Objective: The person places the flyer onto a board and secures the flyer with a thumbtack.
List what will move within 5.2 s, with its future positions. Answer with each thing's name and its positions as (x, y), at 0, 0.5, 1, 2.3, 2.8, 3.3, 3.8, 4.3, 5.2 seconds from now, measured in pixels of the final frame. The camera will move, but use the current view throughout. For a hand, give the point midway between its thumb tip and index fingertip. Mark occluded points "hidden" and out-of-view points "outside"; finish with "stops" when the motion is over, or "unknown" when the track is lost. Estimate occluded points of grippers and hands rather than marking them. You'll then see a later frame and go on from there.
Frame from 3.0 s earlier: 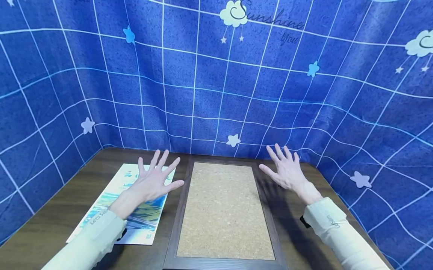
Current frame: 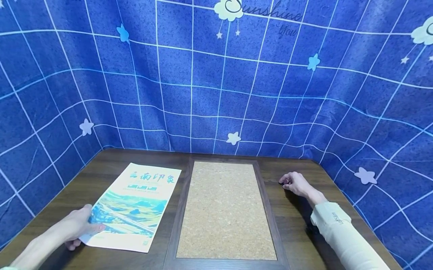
blue and white landscape flyer: (135, 204) (134, 204) (133, 196) (160, 176) (182, 177) (203, 183) (214, 190) (221, 203) (224, 206)
left hand: (95, 223) (90, 220) (93, 208) (123, 193) (146, 195) (168, 198) (179, 200) (189, 211) (186, 225)

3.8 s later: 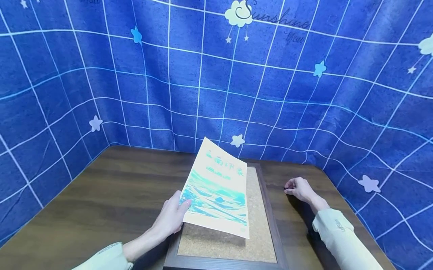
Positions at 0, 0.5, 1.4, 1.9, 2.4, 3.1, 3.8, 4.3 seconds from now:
blue and white landscape flyer: (218, 191) (224, 203) (227, 206) stops
small thumbtack: (285, 187) (285, 188) (286, 188) (285, 186) (265, 170) (230, 166) stops
left hand: (184, 198) (193, 209) (189, 222) (205, 220) unknown
right hand: (281, 191) (281, 191) (281, 191) (282, 188) (261, 171) (226, 167) (223, 169) (223, 169)

